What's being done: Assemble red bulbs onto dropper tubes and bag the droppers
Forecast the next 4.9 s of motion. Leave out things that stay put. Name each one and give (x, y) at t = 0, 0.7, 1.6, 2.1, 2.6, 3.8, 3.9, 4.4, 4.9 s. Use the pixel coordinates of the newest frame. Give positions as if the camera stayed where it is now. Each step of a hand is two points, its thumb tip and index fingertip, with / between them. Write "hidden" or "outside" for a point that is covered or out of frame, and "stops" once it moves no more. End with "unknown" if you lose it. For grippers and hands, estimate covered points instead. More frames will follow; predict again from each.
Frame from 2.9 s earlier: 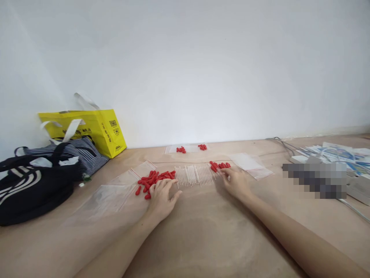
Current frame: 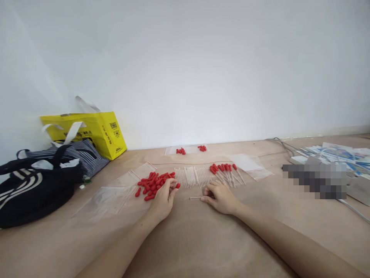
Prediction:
red rubber bulb: (176, 186) (180, 194) (185, 201) (188, 204) (188, 206) (201, 174) (216, 166) (234, 167) hidden
clear dropper tube: (198, 198) (198, 191) (195, 200) (197, 203) (195, 205) (210, 179) (223, 174) (238, 174) hidden
left hand: (175, 189)/(177, 185) (182, 196)/(183, 192) (189, 200)/(192, 204) (190, 205)/(192, 210) (192, 207)/(193, 212) (183, 195)/(182, 181) (177, 191)/(177, 181) (171, 190)/(171, 185) (167, 189)/(166, 184)
right hand: (203, 198)/(207, 197) (206, 192)/(200, 193) (206, 201)/(199, 205) (207, 203)/(202, 208) (200, 205)/(199, 211) (213, 181)/(211, 183) (224, 173)/(222, 171) (238, 175)/(236, 173) (214, 177)/(216, 179)

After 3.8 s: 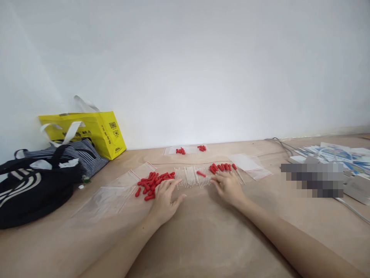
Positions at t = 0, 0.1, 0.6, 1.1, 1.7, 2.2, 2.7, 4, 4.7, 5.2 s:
red rubber bulb: (201, 174) (216, 166) (234, 167) hidden hidden hidden hidden hidden hidden hidden
clear dropper tube: (210, 178) (223, 174) (238, 174) hidden hidden hidden hidden hidden hidden hidden
red rubber bulb: hidden hidden hidden hidden hidden (177, 185) (187, 198) (190, 205) (189, 190) (216, 167)
clear dropper tube: hidden hidden hidden hidden hidden (207, 169) (201, 196) (199, 204) (200, 193) (222, 175)
left hand: (183, 195)/(183, 181) (177, 190)/(177, 181) (171, 190)/(171, 185) (167, 189)/(166, 184) (168, 183)/(167, 180) (174, 189)/(180, 184) (189, 199)/(190, 201) (194, 205)/(195, 208) (186, 196)/(186, 185) (170, 188)/(169, 181)
right hand: (213, 181)/(211, 182) (224, 172)/(221, 171) (238, 175)/(235, 172) (214, 177)/(216, 179) (211, 173)/(212, 176) (212, 173)/(211, 176) (209, 196)/(206, 200) (204, 206)/(201, 210) (209, 194)/(204, 196) (226, 175)/(225, 178)

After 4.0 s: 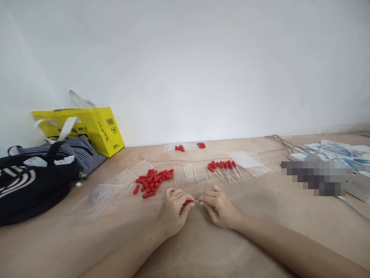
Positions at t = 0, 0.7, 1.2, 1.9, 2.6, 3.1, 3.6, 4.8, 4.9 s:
red rubber bulb: (188, 202) (187, 187) (215, 165) hidden hidden hidden hidden hidden hidden
clear dropper tube: (197, 202) (198, 190) (222, 172) hidden hidden hidden hidden hidden hidden
red rubber bulb: hidden hidden hidden hidden (159, 179) (179, 190) (179, 193) (184, 198) (185, 198)
clear dropper tube: hidden hidden hidden hidden (205, 169) (197, 186) (192, 194) (195, 198) (196, 198)
left hand: (193, 203)/(193, 206) (185, 194)/(185, 182) (168, 186)/(168, 178) (160, 180)/(158, 179) (161, 177)/(162, 172) (181, 192)/(182, 192) (184, 192)/(186, 193) (189, 198)/(190, 197) (190, 197)/(192, 197)
right hand: (203, 203)/(199, 207) (207, 192)/(203, 193) (226, 172)/(224, 175) (210, 170)/(212, 174) (214, 173)/(212, 175) (210, 189)/(201, 189) (203, 197)/(195, 197) (207, 201)/(199, 202) (208, 199)/(200, 200)

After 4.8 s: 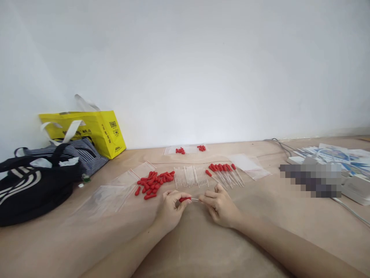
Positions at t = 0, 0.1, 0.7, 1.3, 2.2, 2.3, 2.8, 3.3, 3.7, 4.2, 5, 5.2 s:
red rubber bulb: (185, 199) (186, 199) (189, 202) (185, 201) (211, 166) (211, 166) hidden hidden hidden hidden hidden hidden
clear dropper tube: (195, 199) (196, 199) (197, 201) (196, 198) (216, 175) (216, 175) hidden hidden hidden hidden hidden hidden
red rubber bulb: hidden hidden hidden hidden hidden hidden hidden hidden (168, 176) (184, 190) (183, 191) (183, 194)
clear dropper tube: hidden hidden hidden hidden hidden hidden hidden hidden (203, 175) (201, 187) (193, 192) (193, 195)
left hand: (189, 199)/(191, 199) (191, 199)/(193, 199) (192, 202)/(196, 203) (189, 201)/(191, 202) (176, 190)/(177, 181) (176, 190)/(178, 182) (171, 188)/(171, 182) (162, 183)/(162, 177) (167, 180)/(171, 181) (180, 194)/(184, 192) (187, 192)/(190, 194) (187, 194)/(190, 197)
right hand: (207, 202)/(199, 204) (208, 200)/(200, 202) (208, 200)/(201, 202) (203, 196)/(200, 198) (217, 178)/(218, 183) (216, 177)/(217, 182) (210, 175)/(214, 178) (207, 175)/(209, 180) (207, 179)/(209, 184) (209, 190)/(200, 189) (201, 195)/(196, 199) (202, 198)/(197, 201)

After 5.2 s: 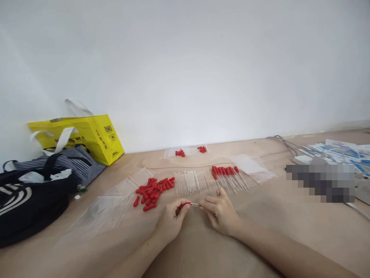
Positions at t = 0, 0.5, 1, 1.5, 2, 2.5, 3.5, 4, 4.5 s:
red rubber bulb: (185, 205) (189, 214) (188, 205) (211, 172) hidden hidden hidden hidden hidden
clear dropper tube: (195, 205) (198, 212) (198, 205) (216, 180) hidden hidden hidden hidden hidden
red rubber bulb: hidden hidden hidden hidden hidden (163, 181) (185, 200) (189, 208) (190, 211)
clear dropper tube: hidden hidden hidden hidden hidden (206, 177) (196, 200) (198, 206) (197, 211)
left hand: (190, 204)/(193, 207) (193, 214)/(195, 217) (186, 207)/(196, 202) (170, 196)/(168, 188) (170, 180)/(168, 182) (168, 180)/(168, 184) (188, 202)/(190, 202) (190, 208)/(192, 211) (193, 212)/(194, 215)
right hand: (206, 208)/(201, 210) (205, 211)/(203, 219) (206, 206)/(201, 207) (218, 181)/(216, 183) (214, 179)/(214, 181) (210, 179)/(210, 182) (206, 205)/(196, 202) (211, 207)/(204, 209) (208, 210)/(202, 215)

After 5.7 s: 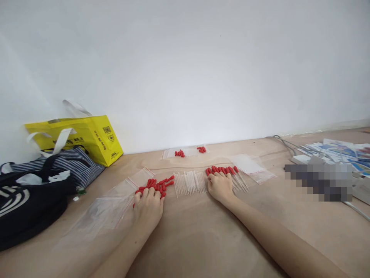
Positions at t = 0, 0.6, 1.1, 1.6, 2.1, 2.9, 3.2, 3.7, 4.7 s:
red rubber bulb: hidden (181, 198) (180, 200) (185, 201) (185, 201) (187, 208) (188, 210) (191, 209) (210, 170)
clear dropper tube: hidden (203, 179) (200, 199) (197, 202) (196, 201) (196, 208) (197, 209) (200, 207) (215, 178)
left hand: (162, 197)/(159, 199) (177, 200)/(180, 193) (184, 203)/(180, 200) (191, 204)/(187, 200) (190, 202)/(187, 201) (190, 207)/(191, 212) (191, 211)/(193, 215) (193, 213)/(195, 211) (168, 199)/(165, 189)
right hand: (211, 180)/(210, 182) (205, 177)/(207, 180) (212, 204)/(201, 201) (205, 207)/(195, 203) (206, 205)/(199, 204) (210, 211)/(201, 212) (209, 211)/(199, 210) (205, 206)/(200, 208) (215, 176)/(215, 177)

